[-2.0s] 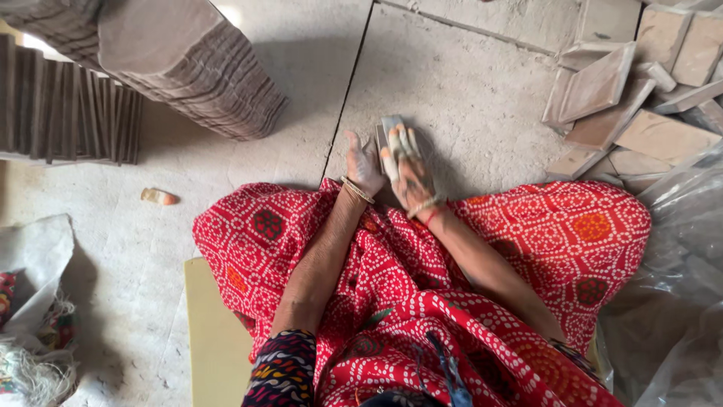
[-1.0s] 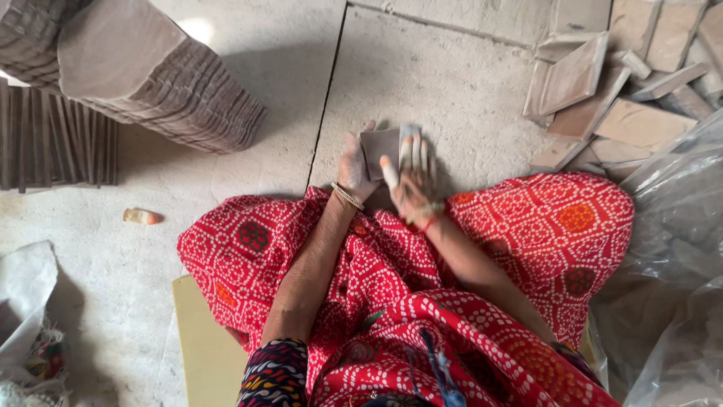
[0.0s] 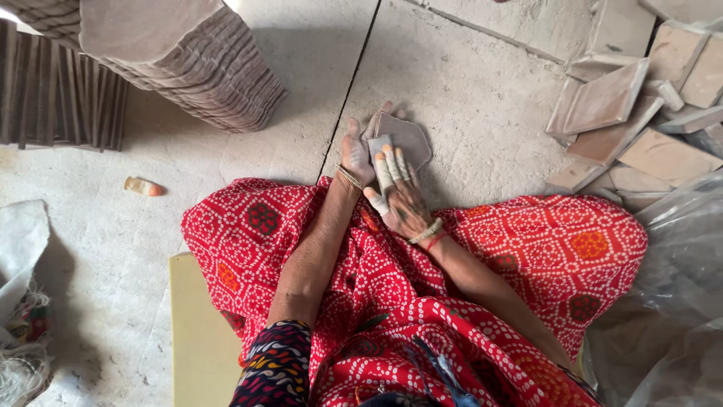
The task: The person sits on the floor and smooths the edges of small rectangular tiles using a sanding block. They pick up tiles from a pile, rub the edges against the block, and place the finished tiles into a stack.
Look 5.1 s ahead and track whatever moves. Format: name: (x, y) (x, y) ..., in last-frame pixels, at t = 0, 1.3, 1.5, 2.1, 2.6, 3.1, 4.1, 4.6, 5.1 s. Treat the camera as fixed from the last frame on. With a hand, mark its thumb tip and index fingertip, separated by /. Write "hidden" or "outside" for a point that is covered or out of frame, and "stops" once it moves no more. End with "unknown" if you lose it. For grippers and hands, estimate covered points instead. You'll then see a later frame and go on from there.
small brown shield-shaped tile: (402, 140) (407, 138) (392, 140) (407, 139) (398, 141) (379, 131) (395, 135) (405, 140) (406, 141)
gray sanding block: (381, 148) (392, 148) (414, 133) (385, 148) (429, 141) (428, 138) (414, 133) (426, 131) (444, 146)
left hand: (343, 113)/(389, 103) (342, 118)/(395, 113) (339, 120)/(392, 118) (343, 116)/(400, 112) (385, 122)/(397, 117) (370, 134)/(364, 112) (400, 144)/(391, 136) (400, 147)/(398, 139) (394, 147)/(399, 140)
right hand: (376, 178)/(387, 144) (380, 180)/(401, 144) (391, 167)/(413, 144) (373, 185)/(392, 150) (405, 165)/(434, 142) (402, 166)/(428, 136) (433, 162)/(427, 141) (435, 160)/(430, 143) (464, 171)/(462, 148)

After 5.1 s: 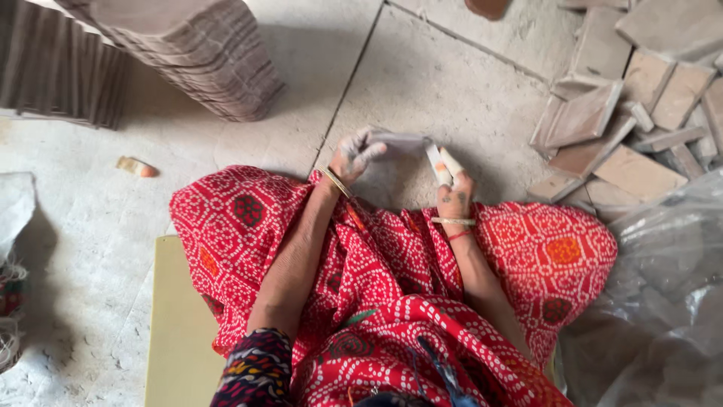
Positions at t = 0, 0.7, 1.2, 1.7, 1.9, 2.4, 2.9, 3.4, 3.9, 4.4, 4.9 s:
small brown shield-shaped tile: (396, 144) (387, 157) (400, 151) (390, 157) (381, 160) (381, 165) (372, 164) (398, 153) (404, 154) (407, 153) (411, 153)
gray sanding block: (433, 153) (399, 144) (436, 142) (405, 156) (388, 148) (386, 148) (374, 145) (416, 151) (419, 142) (450, 151) (428, 140)
left hand: (384, 149)/(390, 142) (396, 158)/(396, 152) (393, 157)/(393, 150) (394, 163)/(390, 156) (398, 166)/(396, 157) (396, 162)/(393, 159) (389, 160)/(388, 160) (399, 158)/(397, 153) stops
right hand: (451, 177)/(450, 155) (420, 168)/(407, 150) (456, 162)/(453, 149) (420, 175)/(413, 159) (406, 167)/(395, 151) (405, 165)/(396, 150) (394, 165)/(385, 147) (441, 171)/(433, 158) (427, 162)/(422, 147) (470, 174)/(460, 150) (440, 166)/(433, 142)

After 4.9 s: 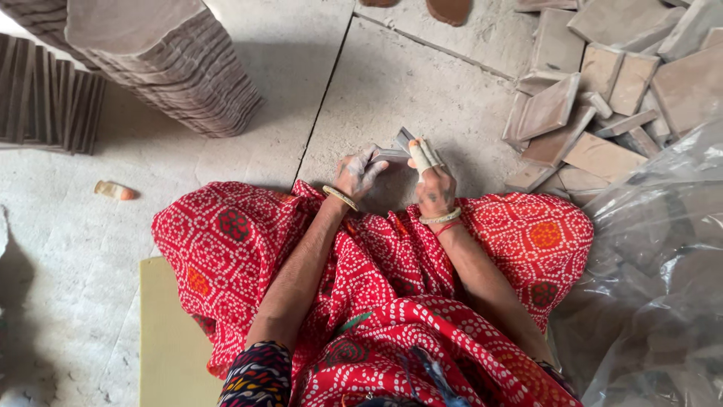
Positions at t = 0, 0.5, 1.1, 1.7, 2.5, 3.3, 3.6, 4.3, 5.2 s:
small brown shield-shaped tile: (392, 156) (379, 168) (376, 168) (377, 159) (383, 157) (382, 186) (379, 186) (382, 179) (392, 171)
gray sanding block: (407, 141) (381, 151) (388, 144) (377, 151) (383, 153) (387, 161) (378, 164) (391, 149) (402, 140)
left hand: (384, 165)/(378, 157) (385, 165)/(381, 156) (377, 175)/(373, 164) (379, 169)/(374, 161) (383, 178)/(376, 167) (387, 199)/(381, 184) (389, 197)/(380, 181) (389, 192)/(382, 170) (386, 188)/(399, 160)
right hand: (420, 166)/(411, 143) (403, 169)/(397, 156) (408, 180)/(397, 151) (396, 177)/(390, 163) (397, 177)/(397, 159) (397, 182)/(413, 163) (384, 182)/(389, 163) (403, 165)/(412, 145) (403, 153)/(412, 133)

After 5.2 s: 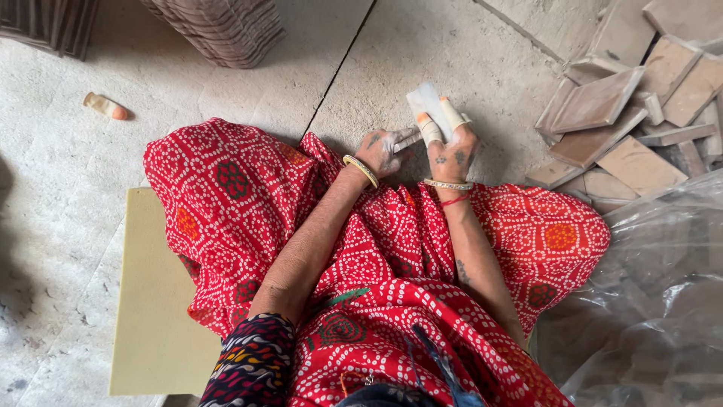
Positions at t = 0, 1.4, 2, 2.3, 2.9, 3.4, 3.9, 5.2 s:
gray sanding block: (428, 109) (430, 116) (447, 112) (430, 113) (437, 112) (435, 115) (424, 102) (439, 121)
left hand: (398, 157)/(418, 130) (405, 167)/(414, 133) (407, 160)/(409, 139) (408, 159)/(415, 133) (414, 155)/(422, 139) (406, 160)/(422, 137) (411, 159)/(422, 135) (404, 160)/(411, 151)
right hand: (426, 123)/(440, 103) (432, 122)/(448, 110) (447, 111)/(461, 101) (428, 117)/(447, 107) (435, 121)/(454, 109) (440, 116)/(454, 102) (432, 106)/(446, 96) (443, 129)/(453, 116)

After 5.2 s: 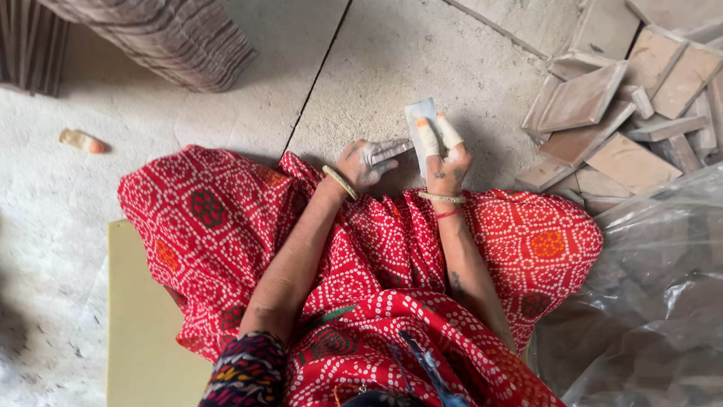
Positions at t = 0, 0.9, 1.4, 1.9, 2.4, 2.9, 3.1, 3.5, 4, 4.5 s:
small brown shield-shaped tile: (391, 151) (402, 147) (407, 146) (402, 144) (400, 144) (398, 149) (393, 147) (405, 145) (403, 153) (397, 152)
gray sanding block: (425, 127) (431, 113) (424, 123) (423, 124) (423, 135) (413, 119) (410, 119) (432, 119) (424, 118) (420, 116)
left hand: (393, 167)/(399, 157) (401, 163)/(408, 145) (409, 161)/(417, 143) (407, 162)/(421, 144) (408, 162)/(411, 146) (401, 163)/(411, 144) (392, 164)/(405, 142) (401, 162)/(415, 144) (402, 170)/(416, 146) (402, 169)/(408, 142)
right hand: (429, 134)/(439, 121) (433, 119)/(445, 108) (424, 133)/(438, 120) (422, 128)/(435, 115) (426, 137)/(438, 121) (411, 127)/(424, 118) (410, 131)/(422, 125) (428, 117)/(441, 102) (426, 120)/(439, 108) (427, 129)/(437, 108)

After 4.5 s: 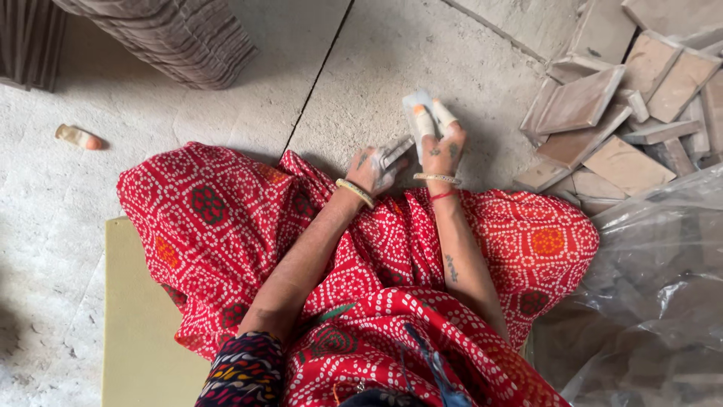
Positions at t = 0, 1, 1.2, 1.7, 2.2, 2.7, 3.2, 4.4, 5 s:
small brown shield-shaped tile: (396, 151) (397, 159) (399, 159) (397, 162) (402, 161) (377, 145) (377, 142) (379, 146) (384, 142)
gray sanding block: (420, 116) (407, 124) (414, 118) (411, 125) (429, 128) (412, 130) (408, 122) (407, 118) (410, 124)
left hand: (401, 169)/(407, 142) (393, 184)/(399, 144) (396, 181)/(399, 148) (395, 184)/(399, 150) (394, 184)/(402, 153) (367, 161)/(362, 133) (367, 158)/(363, 133) (367, 164)/(369, 143) (370, 157)/(370, 138)
right hand: (427, 129)/(437, 108) (417, 131)/(424, 111) (419, 134)/(427, 115) (418, 131)/(427, 118) (431, 134)/(441, 120) (407, 137)/(428, 114) (406, 125)/(422, 109) (406, 122)/(415, 106) (407, 124)/(420, 110)

